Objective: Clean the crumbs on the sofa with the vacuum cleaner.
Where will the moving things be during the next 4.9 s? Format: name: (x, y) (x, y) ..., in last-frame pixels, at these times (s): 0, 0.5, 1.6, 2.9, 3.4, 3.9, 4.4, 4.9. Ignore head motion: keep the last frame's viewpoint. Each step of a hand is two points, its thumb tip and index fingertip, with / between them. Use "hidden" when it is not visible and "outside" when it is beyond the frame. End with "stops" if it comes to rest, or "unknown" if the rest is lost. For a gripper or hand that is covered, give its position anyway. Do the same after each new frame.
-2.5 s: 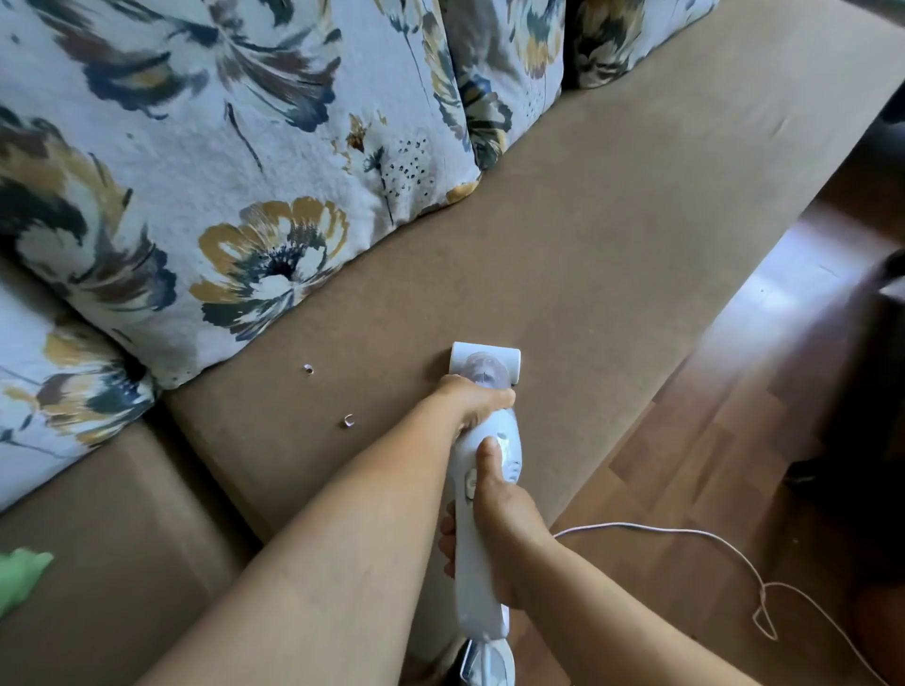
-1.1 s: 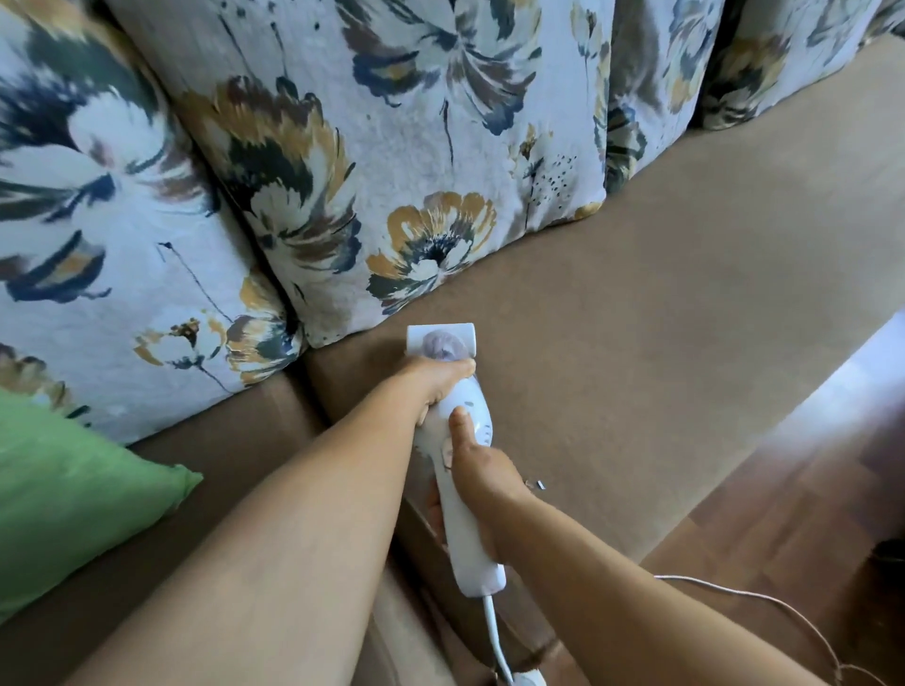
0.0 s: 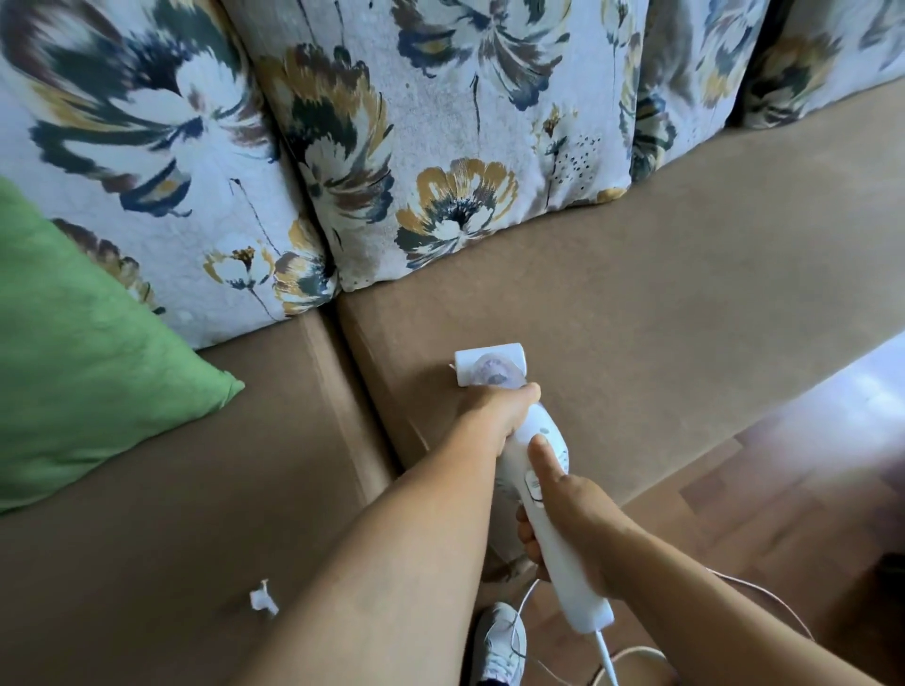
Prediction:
white handheld vacuum cleaner: (533, 455) (528, 531) (533, 502) (533, 456) (546, 472) (534, 487) (448, 472) (396, 463)
left hand: (534, 384)/(500, 404) (542, 448)/(488, 452) (535, 427)/(496, 434) (566, 400)/(509, 375) (586, 422)/(544, 403) (580, 437)/(536, 403) (510, 433)/(479, 416) (458, 422)/(434, 412)
right hand: (531, 435)/(517, 514) (532, 520)/(513, 608) (545, 486)/(530, 570) (540, 447)/(481, 513) (560, 459)/(514, 502) (544, 474)/(499, 523) (457, 453)/(394, 488) (398, 446)/(338, 485)

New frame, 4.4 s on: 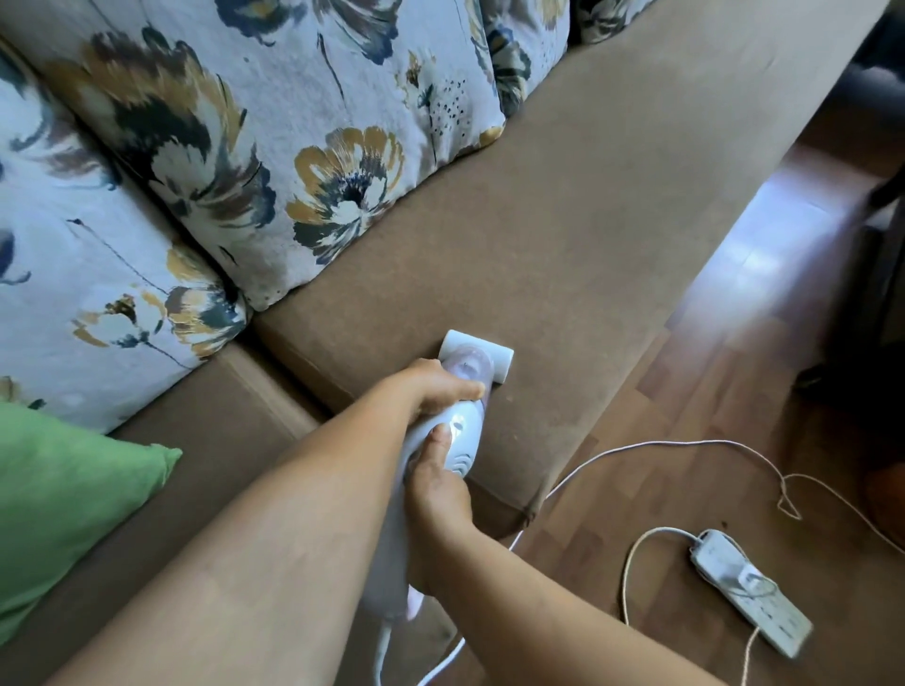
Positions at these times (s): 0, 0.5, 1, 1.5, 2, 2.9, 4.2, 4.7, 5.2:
white handheld vacuum cleaner: (441, 446) (386, 458) (466, 489) (530, 533) (597, 505) (506, 565) (474, 402) (540, 282) (749, 93)
left hand: (485, 385)/(449, 383) (433, 394)/(403, 395) (485, 408)/(444, 425) (533, 451)/(470, 456) (596, 414)/(522, 413) (528, 480)/(465, 461) (530, 327)/(465, 316) (585, 192)/(506, 216) outside/(686, 32)
right hand: (445, 422)/(395, 481) (382, 439)/(335, 502) (465, 469)/(435, 549) (534, 522)/(524, 622) (604, 492)/(588, 593) (509, 558)/(470, 652) (478, 392)/(427, 467) (529, 297)/(505, 340) (756, 70)/(735, 139)

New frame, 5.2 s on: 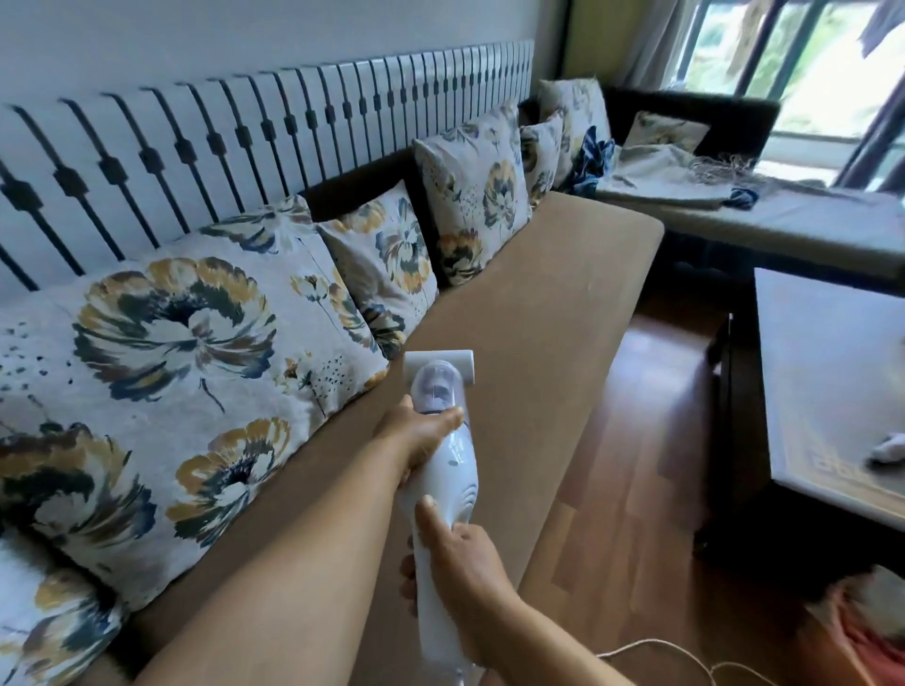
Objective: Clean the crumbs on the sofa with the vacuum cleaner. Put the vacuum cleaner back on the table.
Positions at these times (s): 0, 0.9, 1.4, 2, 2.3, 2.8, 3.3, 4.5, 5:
white handheld vacuum cleaner: (443, 481) (534, 342) (662, 263) (819, 214) (823, 174) (854, 168) outside (883, 334) (869, 349)
left hand: (466, 403)/(431, 401) (581, 270)/(536, 283) (715, 195)/(647, 233) (892, 152)/(830, 187) (876, 124)/(829, 161) outside/(863, 162) outside outside/(873, 323) (897, 338)/(860, 338)
right hand: (418, 500)/(412, 547) (501, 352)/(494, 391) (680, 238)/(634, 292) (864, 185)/(788, 239) (856, 152)/(792, 199) (880, 152)/(819, 193) outside (856, 336)/(858, 354) (848, 350)/(858, 369)

